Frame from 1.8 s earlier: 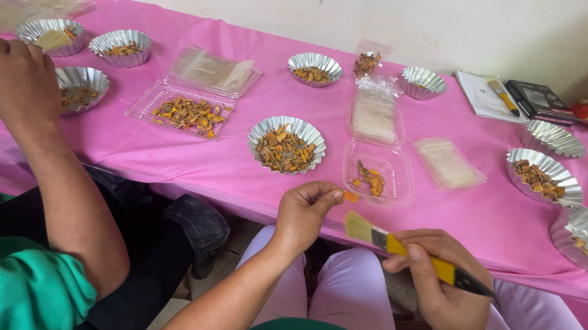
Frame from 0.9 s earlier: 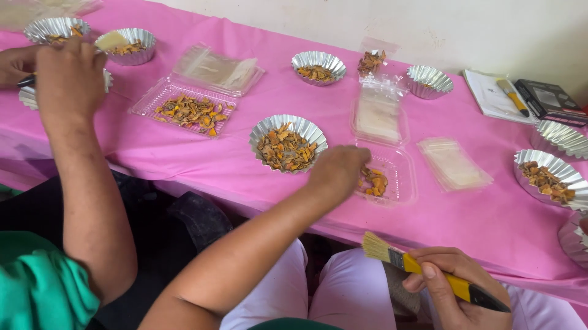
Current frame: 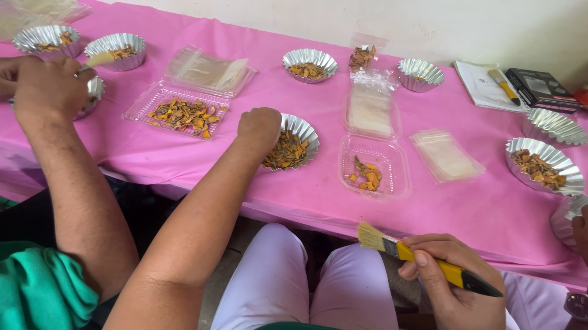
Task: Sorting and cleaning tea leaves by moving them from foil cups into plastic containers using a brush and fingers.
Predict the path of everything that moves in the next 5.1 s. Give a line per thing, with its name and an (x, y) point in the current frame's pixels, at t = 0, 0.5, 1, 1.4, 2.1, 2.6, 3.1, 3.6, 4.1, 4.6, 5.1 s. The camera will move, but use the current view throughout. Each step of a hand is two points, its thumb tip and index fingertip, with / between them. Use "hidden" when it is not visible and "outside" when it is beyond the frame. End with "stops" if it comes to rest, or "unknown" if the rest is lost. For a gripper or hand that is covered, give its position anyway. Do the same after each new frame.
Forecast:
yellow-handled paintbrush: (426, 261) (411, 232) (384, 202) (377, 212) (377, 221) (395, 222) (392, 234) (410, 214) (386, 212) (411, 236) (409, 254)
broad orange dried slice: hidden hidden (310, 158) (327, 175) (339, 181) (341, 182) (343, 187) (346, 192) (366, 197) (353, 194) (346, 193)
left hand: (267, 130)/(272, 126) (296, 145)/(299, 142) (307, 159)/(308, 151) (321, 179)/(319, 149) (328, 189)/(327, 157) (332, 190)/(330, 160) (333, 195)/(332, 162) (334, 196)/(334, 164) (364, 210)/(365, 186) (351, 197)/(355, 193) (342, 196)/(348, 193)
right hand: (421, 249)/(405, 253) (411, 235)/(404, 227) (375, 200)/(373, 194) (367, 206)/(359, 212) (371, 216)/(368, 215) (385, 218)/(381, 218) (388, 225)/(386, 222) (398, 208)/(401, 207) (374, 209)/(369, 209) (399, 236)/(388, 229) (407, 263)/(388, 255)

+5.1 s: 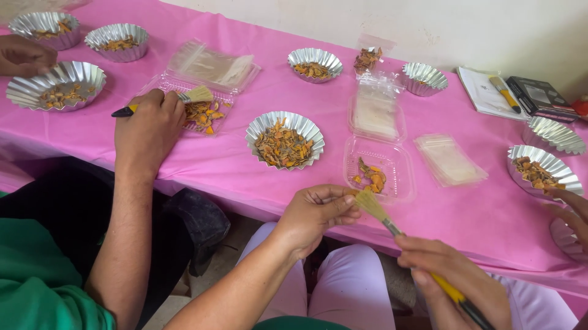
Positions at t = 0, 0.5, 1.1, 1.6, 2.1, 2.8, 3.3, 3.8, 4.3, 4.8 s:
yellow-handled paintbrush: (424, 262) (440, 260) (398, 244) (445, 252) (416, 271) (432, 265) (400, 266) (394, 236) (401, 231) (431, 269)
broad orange dried slice: (355, 197) (361, 203) (387, 230) (367, 211) (356, 203) (358, 198) (357, 198) (381, 221) (359, 222) (348, 199)
left hand: (351, 200)/(356, 196) (356, 205)/(362, 200) (370, 235)/(377, 213) (358, 212)/(362, 214) (347, 204)/(349, 207) (347, 201)/(351, 198) (347, 201)/(352, 199) (370, 224)/(377, 222) (363, 219)/(365, 216) (348, 195)/(349, 193)
right hand: (422, 271)/(402, 262) (428, 253)/(413, 250) (395, 233)/(391, 223) (437, 243)/(434, 231) (415, 272)/(407, 259) (429, 264)/(417, 250) (392, 256)/(385, 257) (386, 226)/(381, 222) (397, 227)/(396, 215) (420, 262)/(410, 258)

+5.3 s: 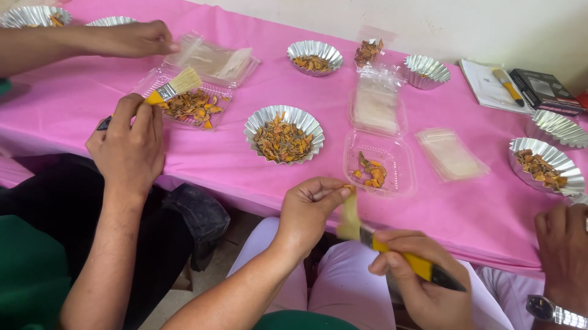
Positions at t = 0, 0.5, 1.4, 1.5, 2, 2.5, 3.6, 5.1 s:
yellow-handled paintbrush: (401, 256) (410, 265) (442, 276) (441, 277) (434, 275) (434, 274) (434, 273) (432, 265)
left hand: (346, 192)/(347, 187) (353, 187)/(355, 183) (347, 138)/(355, 138) (324, 128)/(320, 128) (271, 127)/(275, 124) (270, 124)/(275, 123) (287, 120)/(279, 125) (340, 209)/(354, 208)
right hand: (402, 252)/(392, 250) (403, 259)/(391, 258) (434, 261)/(419, 268) (435, 262)/(420, 271) (428, 262)/(415, 269) (428, 263)/(414, 263) (427, 263)/(413, 264) (435, 255)/(417, 250)

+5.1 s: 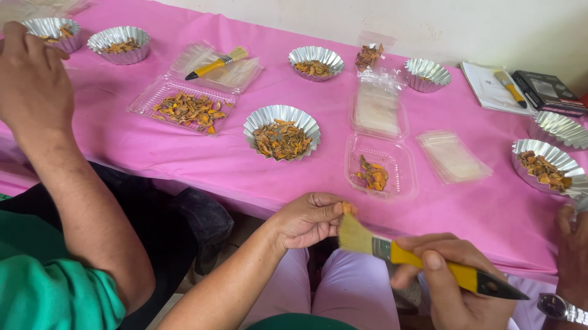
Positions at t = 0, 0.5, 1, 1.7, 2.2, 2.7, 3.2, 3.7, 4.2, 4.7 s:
yellow-handled paintbrush: (428, 262) (412, 256) (424, 268) (423, 266) (395, 272) (426, 284) (417, 282) (414, 281) (414, 280) (413, 274)
left hand: (340, 209)/(354, 208) (344, 210)/(348, 208) (349, 212)/(354, 206) (349, 211)/(352, 207) (351, 212)/(352, 213) (377, 159)/(367, 165) (277, 125)/(282, 129) (277, 130)/(281, 132) (282, 129)/(283, 126) (279, 118)/(288, 119)
right hand: (431, 252)/(414, 248) (409, 241)/(395, 245) (437, 285)/(426, 267) (424, 262)/(404, 257) (393, 262)/(383, 268) (425, 271)/(408, 281) (411, 272)/(399, 277) (405, 266)/(393, 267) (407, 267)/(393, 270) (413, 265)/(396, 272)

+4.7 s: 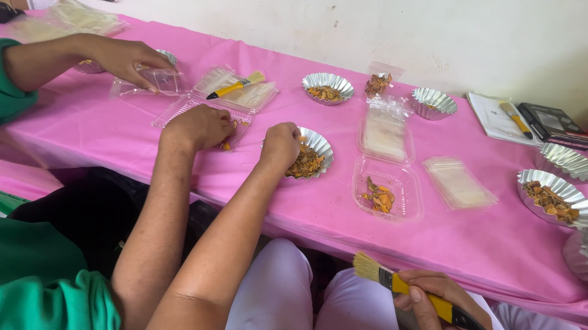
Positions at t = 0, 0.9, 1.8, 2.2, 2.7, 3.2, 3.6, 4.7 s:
yellow-handled paintbrush: (418, 293) (443, 261) (413, 279) (416, 264) (420, 286) (425, 275) (424, 277) (406, 263)
oval yellow-orange dried slice: (301, 139) (368, 222) (354, 232) (357, 228) (359, 226) (358, 231) (358, 231) (389, 248)
left hand: (292, 138)/(300, 139) (360, 224)/(360, 226) (354, 231)/(358, 231) (352, 230)/(354, 232) (354, 228)/(357, 227) (359, 230)/(362, 231) (360, 230)/(364, 232) (371, 245)/(371, 246)
right hand: (418, 283)/(401, 290) (427, 253)/(441, 252) (407, 267)/(415, 266) (407, 257)/(409, 259) (407, 278)/(401, 279) (422, 273)/(415, 270) (418, 273)/(416, 269) (394, 255)/(391, 251)

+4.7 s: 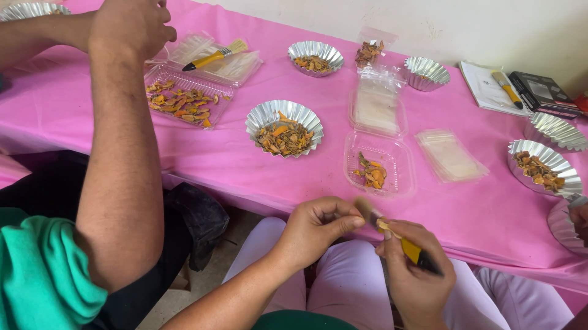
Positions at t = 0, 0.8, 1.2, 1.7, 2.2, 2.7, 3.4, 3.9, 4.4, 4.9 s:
yellow-handled paintbrush: (399, 239) (418, 271) (406, 273) (437, 265) (418, 259) (397, 239) (419, 258) (401, 266) (419, 267) (428, 258)
oval yellow-orange dried slice: (382, 225) (356, 216) (352, 219) (356, 214) (359, 206) (379, 228) (350, 213) (348, 208) stops
left hand: (364, 222)/(364, 223) (355, 217)/(360, 218) (356, 220)/(362, 222) (350, 213)/(355, 214) (350, 208)/(357, 208) (365, 230)/(370, 224) (351, 210)/(355, 203) (342, 208)/(347, 201) (344, 208)/(346, 201) (345, 210)/(345, 196)
right hand: (386, 232)/(384, 228) (451, 297)/(427, 268) (438, 290)/(410, 262) (431, 262)/(430, 243) (408, 252)/(405, 241) (390, 230)/(385, 230) (426, 271)/(422, 254) (398, 268)/(395, 259) (413, 281)/(413, 260) (425, 271)/(425, 249)

